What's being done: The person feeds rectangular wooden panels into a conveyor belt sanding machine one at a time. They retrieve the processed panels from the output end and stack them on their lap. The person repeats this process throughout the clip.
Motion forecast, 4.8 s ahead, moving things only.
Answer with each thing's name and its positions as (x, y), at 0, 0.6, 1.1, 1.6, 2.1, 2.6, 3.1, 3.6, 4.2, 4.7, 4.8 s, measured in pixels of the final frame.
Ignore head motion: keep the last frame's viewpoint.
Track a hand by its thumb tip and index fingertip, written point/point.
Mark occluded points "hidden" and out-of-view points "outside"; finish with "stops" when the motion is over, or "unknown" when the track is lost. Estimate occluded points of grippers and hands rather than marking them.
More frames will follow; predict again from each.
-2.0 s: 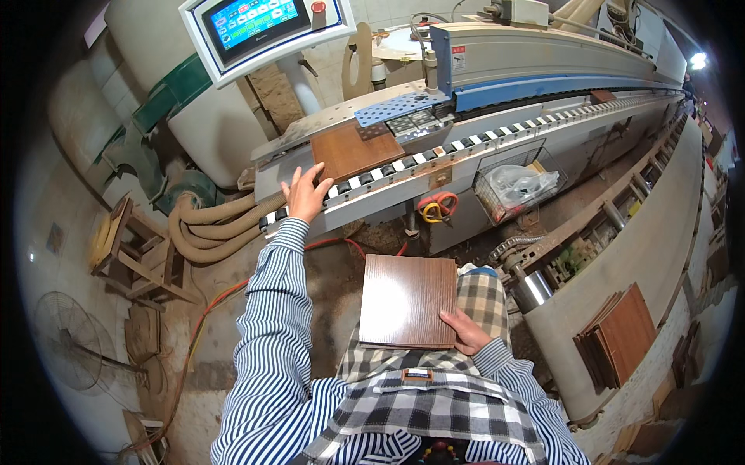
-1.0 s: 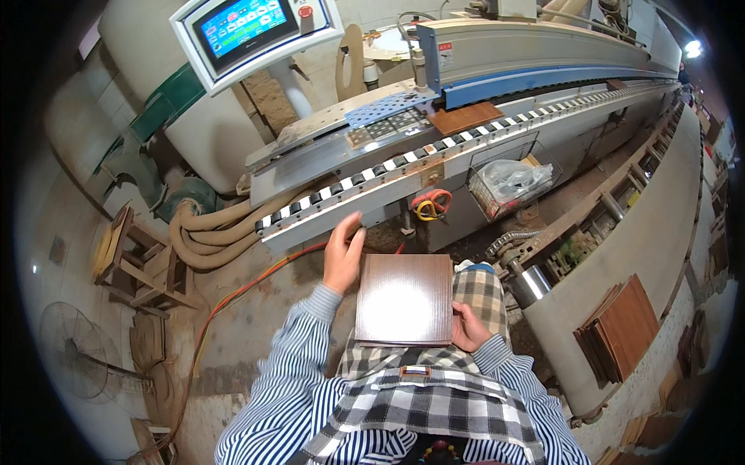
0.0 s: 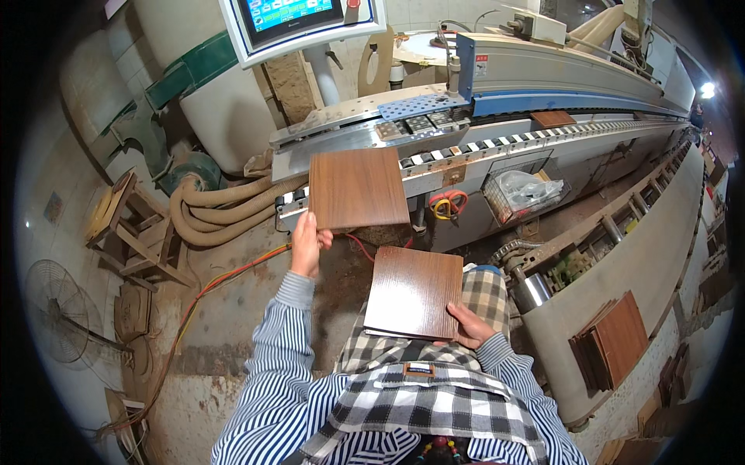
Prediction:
brown wooden panel: (357, 188) (345, 144) (354, 142) (371, 137) (428, 126) (472, 124) (572, 110) stops
brown wooden panel: (414, 291) (414, 288) (416, 288) (421, 287) (426, 283) (433, 284) (418, 286) (406, 289) (343, 169) (353, 140) (354, 141)
left hand: (311, 214)/(318, 211) (326, 180)/(308, 169) (318, 179)/(311, 167) (325, 176)/(319, 165) (384, 159)/(374, 146) (426, 150)/(421, 135) (347, 292)/(351, 289) (349, 286)/(358, 291) (322, 198)/(304, 179) (333, 175)/(315, 164) (333, 174)/(315, 163)

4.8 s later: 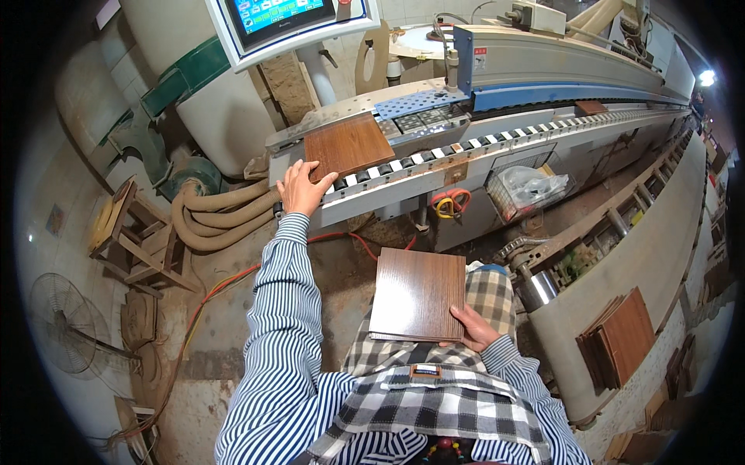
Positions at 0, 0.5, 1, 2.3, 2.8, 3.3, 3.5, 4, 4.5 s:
brown wooden panel: (349, 146) (352, 145) (381, 138) (582, 115) stops
brown wooden panel: (419, 294) (420, 293) (426, 292) (428, 293) (411, 297) (349, 199) (349, 180) (359, 144) (364, 144)
left hand: (333, 176)/(314, 165) (320, 181)/(313, 170) (330, 175)/(323, 163) (363, 279)/(362, 271) (355, 301)/(361, 308) (316, 215)/(314, 203) (334, 204)/(313, 181) (340, 174)/(322, 165) (328, 178)/(318, 165)

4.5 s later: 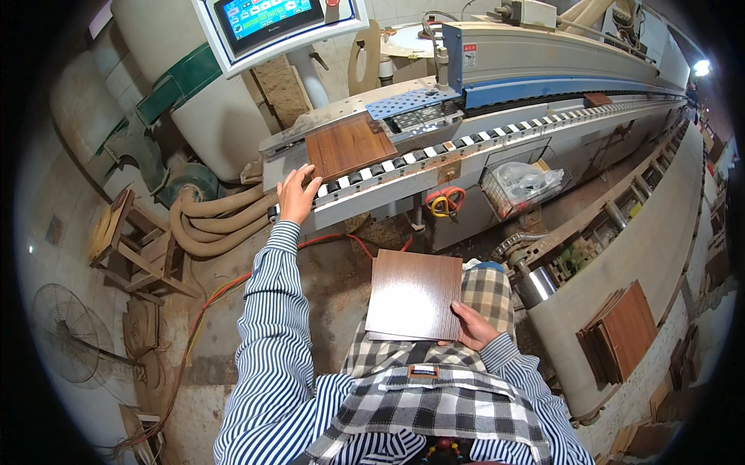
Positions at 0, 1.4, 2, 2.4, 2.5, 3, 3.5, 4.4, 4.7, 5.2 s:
brown wooden panel: (350, 146) (624, 97) stops
brown wooden panel: (416, 294) (421, 292) (404, 292) (369, 241) (354, 210) (352, 158) (355, 145) (394, 132) (429, 124) (614, 99)
left hand: (322, 180)/(312, 168) (420, 176)/(417, 157) (356, 301)/(362, 306) (325, 256)/(335, 256) (320, 232)/(320, 224) (335, 187)/(318, 175) (336, 176)/(317, 167) (361, 165)/(348, 162) (406, 151)/(393, 147) (403, 196)/(401, 180)

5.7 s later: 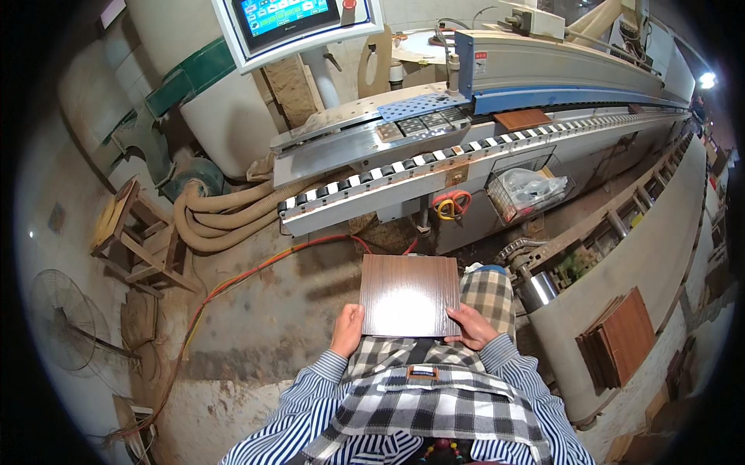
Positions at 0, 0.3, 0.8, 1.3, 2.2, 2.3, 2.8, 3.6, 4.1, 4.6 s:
brown wooden panel: (410, 295) (403, 293) (363, 175) (367, 141) (379, 140) (384, 139) (435, 126) (518, 120) stops
brown wooden panel stack: (410, 296) (414, 297) (418, 297) (416, 298) (417, 297) (417, 298) (419, 297) (418, 295) (430, 244) (394, 172)
left hand: (361, 307)/(361, 309) (361, 301)/(362, 301) (338, 198)/(320, 185) (347, 174)/(328, 162) (336, 176)/(329, 165) (338, 175)/(330, 163) (383, 161)/(372, 146) (409, 175)/(407, 157) (374, 285)/(367, 255) (367, 214)/(355, 190)
right hand: (450, 308)/(442, 307) (457, 302)/(444, 304) (458, 303)/(444, 303) (458, 304)/(444, 306) (456, 305)/(443, 307) (455, 305)/(443, 307) (454, 307)/(441, 308) (450, 322)/(444, 303) (469, 281)/(456, 272) (448, 196)/(432, 197)

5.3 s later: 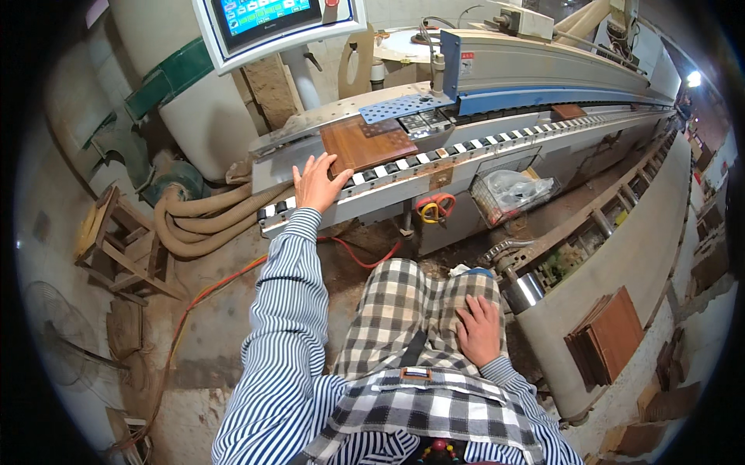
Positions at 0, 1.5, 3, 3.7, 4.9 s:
brown wooden panel stack: (367, 143) (433, 131) (621, 159) stops
brown wooden panel: (613, 332) (613, 332) (597, 340) (560, 338) (391, 303)
stack of brown wooden panels: (609, 335) (609, 335) (595, 342) (559, 342) (396, 304)
left hand: (348, 173)/(332, 159) (368, 164)/(357, 152) (583, 336)/(564, 342) (547, 329)/(541, 321) (335, 312)/(338, 311)
right hand: (461, 325)/(462, 311) (459, 326)/(460, 314) (621, 332)/(619, 340) (583, 374)/(580, 364) (437, 306)/(438, 300)

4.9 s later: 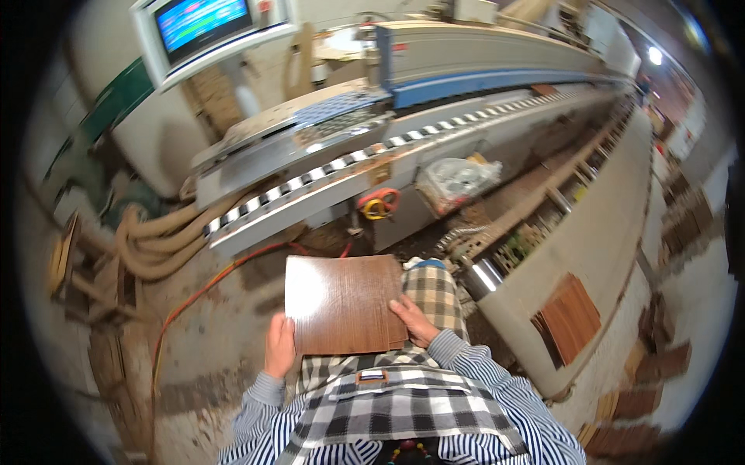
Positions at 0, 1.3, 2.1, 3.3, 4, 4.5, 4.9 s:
brown wooden panel: (340, 305) (275, 154) (379, 123) (471, 101) stops
brown wooden panel: hidden (355, 302) (358, 301) (304, 224) (291, 148) (296, 148) (307, 144)
left hand: (288, 318)/(292, 316) (260, 191)/(253, 181) (353, 146)/(345, 128) (256, 257)/(264, 251) (272, 182)/(255, 176) (269, 185)/(256, 187) (281, 179)/(271, 181)
right hand: (391, 302)/(394, 295) (405, 293)/(391, 295) (405, 297)/(390, 293) (394, 303)/(391, 294) stops

